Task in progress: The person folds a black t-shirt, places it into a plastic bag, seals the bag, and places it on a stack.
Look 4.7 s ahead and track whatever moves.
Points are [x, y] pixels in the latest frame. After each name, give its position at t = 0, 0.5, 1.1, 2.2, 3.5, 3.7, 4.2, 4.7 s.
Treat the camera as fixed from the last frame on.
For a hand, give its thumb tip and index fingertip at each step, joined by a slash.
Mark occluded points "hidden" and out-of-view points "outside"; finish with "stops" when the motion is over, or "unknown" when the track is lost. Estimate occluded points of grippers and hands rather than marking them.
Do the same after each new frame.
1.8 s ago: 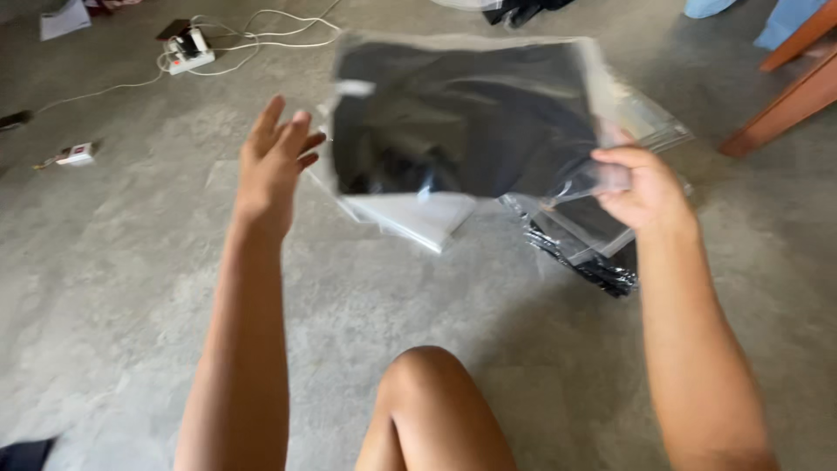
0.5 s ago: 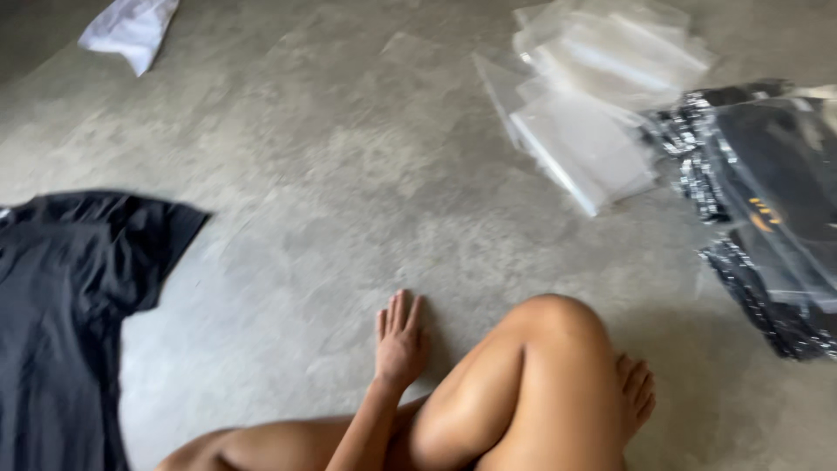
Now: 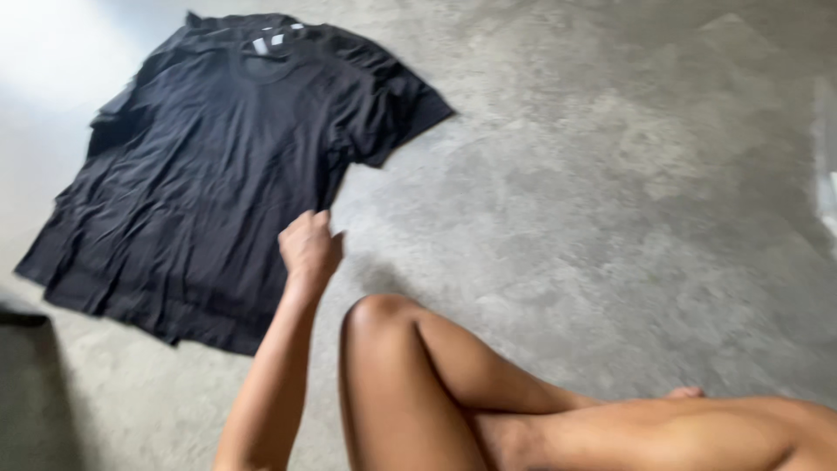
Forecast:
black t-shirt: [222, 183] [220, 190] [222, 166] [282, 365] [613, 222] [622, 260] [609, 255] [590, 227]
left hand: [349, 253]/[332, 239] [264, 343]/[263, 333] [144, 304]/[151, 286] unknown

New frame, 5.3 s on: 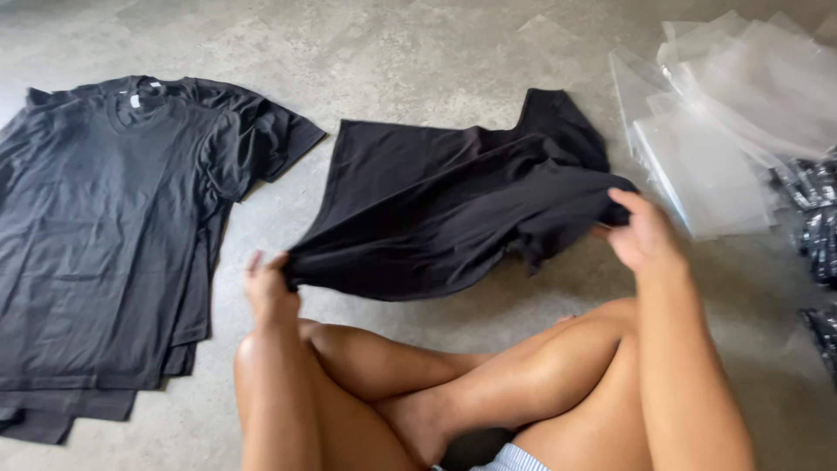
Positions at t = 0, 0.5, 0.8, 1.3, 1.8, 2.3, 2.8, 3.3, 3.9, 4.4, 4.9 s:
black t-shirt: [451, 203] [498, 275] [428, 188] [456, 137] [450, 200] [449, 202] [446, 201] [442, 208] [443, 184] [446, 182] [452, 210]
left hand: [284, 259]/[258, 260] [126, 201]/[108, 187] [174, 96]/[167, 77] [227, 206]/[230, 195] [305, 290]/[305, 280] [302, 312]/[292, 304] [296, 281]/[293, 289] [311, 327]/[292, 318] [306, 258]/[284, 268] [291, 268]/[287, 267] [307, 274]/[284, 268]
right hand: [604, 190]/[606, 189] [767, 214]/[807, 156] [694, 29]/[682, 57] [665, 194]/[681, 164] [578, 284]/[591, 271] [625, 268]/[609, 263] [605, 278]/[607, 273] [623, 275]/[605, 274] [579, 217]/[594, 200] [607, 238]/[612, 232] [546, 276]/[567, 228]

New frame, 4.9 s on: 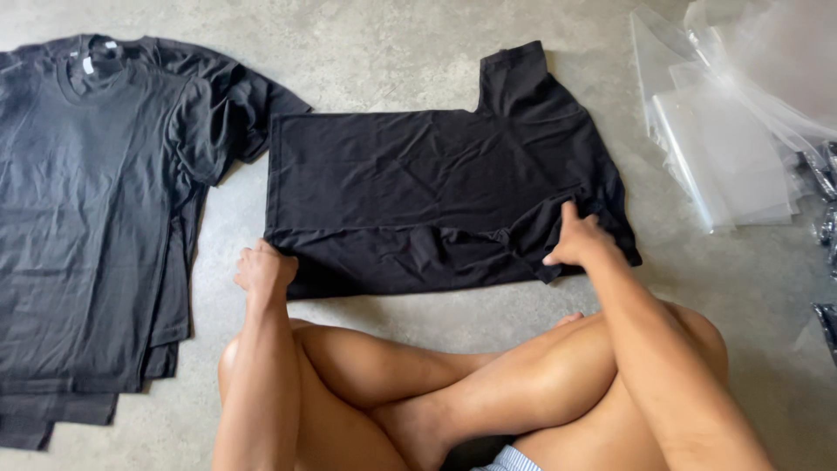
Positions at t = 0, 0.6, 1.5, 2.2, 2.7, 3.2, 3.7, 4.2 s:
black t-shirt: [447, 196] [437, 197] [441, 211] [436, 193] [436, 199] [461, 208] [479, 204] [475, 213]
left hand: [291, 265]/[265, 258] [489, 223]/[492, 260] [327, 252]/[327, 234] [296, 237]/[268, 205] [265, 291]/[264, 299] [242, 324]/[229, 328] [321, 310]/[303, 300] [317, 280]/[293, 275]
right hand: [546, 268]/[571, 216] [565, 206]/[566, 197] [556, 213]/[552, 200] [558, 202]/[573, 181] [620, 271]/[628, 271] [654, 257]/[665, 252] [643, 245]/[667, 258] [627, 247]/[667, 258]

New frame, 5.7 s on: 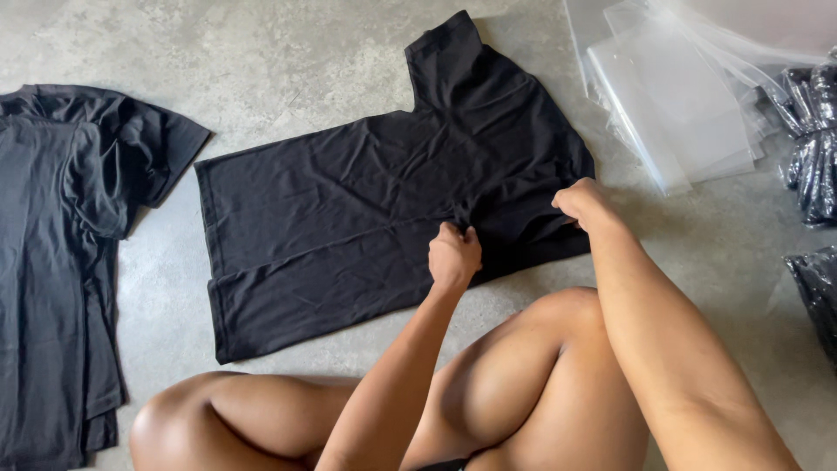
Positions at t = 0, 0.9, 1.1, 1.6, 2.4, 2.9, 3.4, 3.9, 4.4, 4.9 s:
black t-shirt: [399, 213] [402, 214] [402, 214] [410, 213] [407, 245] [413, 235] [390, 248] stops
left hand: [471, 237]/[463, 246] [288, 273]/[266, 240] [235, 257]/[207, 235] [213, 194]/[216, 166] [229, 288]/[236, 272] [269, 283]/[249, 261] [494, 244]/[474, 208] [479, 191]/[475, 191] [455, 194]/[446, 185] [455, 206]/[444, 183]
right hand: [555, 210]/[570, 206] [488, 217]/[517, 182] [475, 214]/[462, 167] [447, 79]/[481, 60] [561, 206]/[579, 168] [549, 196]/[559, 174] [530, 220]/[528, 207] [531, 205]/[533, 162] [531, 174]/[543, 173] [543, 137]/[555, 134]

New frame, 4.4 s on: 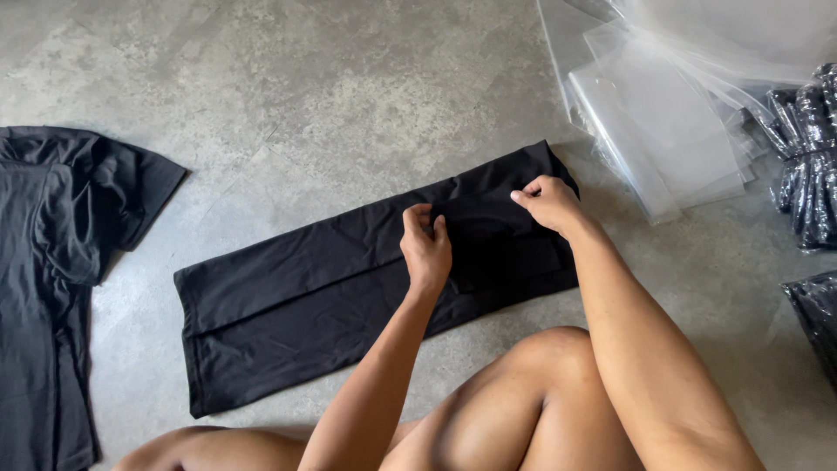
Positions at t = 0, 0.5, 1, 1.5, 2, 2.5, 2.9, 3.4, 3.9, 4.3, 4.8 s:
black t-shirt: [379, 279] [379, 281] [377, 281] [373, 282] [391, 279] [390, 276] [366, 284] [359, 283] [346, 233] [347, 212] [346, 225]
left hand: [436, 227]/[427, 217] [437, 238]/[425, 215] [455, 220]/[441, 224] [433, 211]/[429, 201] [355, 287]/[345, 249] [243, 288]/[203, 273] [211, 302]/[167, 302] [227, 307]/[189, 300] [288, 321]/[247, 299] [245, 319]/[239, 317] [229, 333]/[223, 329]
right hand: [515, 201]/[527, 199] [524, 165]/[537, 161] [536, 211]/[532, 209] [536, 211]/[537, 213] [511, 205]/[522, 189] [467, 205]/[479, 175] [412, 261]/[423, 215] [431, 245]/[466, 245] [398, 172]/[411, 132] [385, 150]/[374, 99] [349, 413]/[312, 405]

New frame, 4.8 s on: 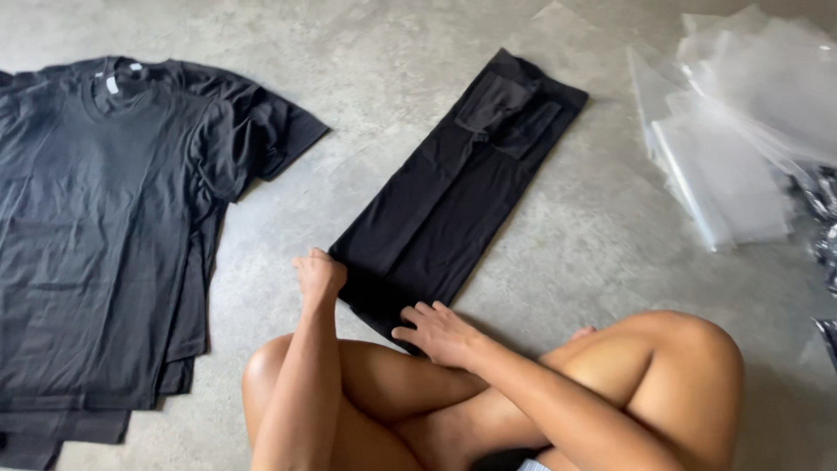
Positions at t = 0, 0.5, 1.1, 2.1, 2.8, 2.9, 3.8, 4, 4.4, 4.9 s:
black t-shirt: [451, 199] [455, 203] [481, 249] [475, 231] [478, 239] [478, 239] [478, 254] [479, 251] [485, 257] [478, 251]
left hand: [328, 270]/[319, 266] [337, 268]/[323, 248] [363, 367]/[368, 339] [437, 141]/[434, 136] [443, 253]/[426, 230] [448, 261]/[426, 236] [403, 263]/[384, 263] [402, 262]/[388, 260] [404, 265]/[396, 240] [396, 255]/[390, 233]
right hand: [428, 357]/[400, 342] [416, 346]/[423, 353] [482, 399]/[491, 340] [546, 175]/[556, 162] [512, 240]/[537, 228] [501, 258]/[532, 236] [467, 296]/[485, 236] [466, 289]/[482, 230] [450, 180]/[452, 159] [447, 171]/[445, 162]

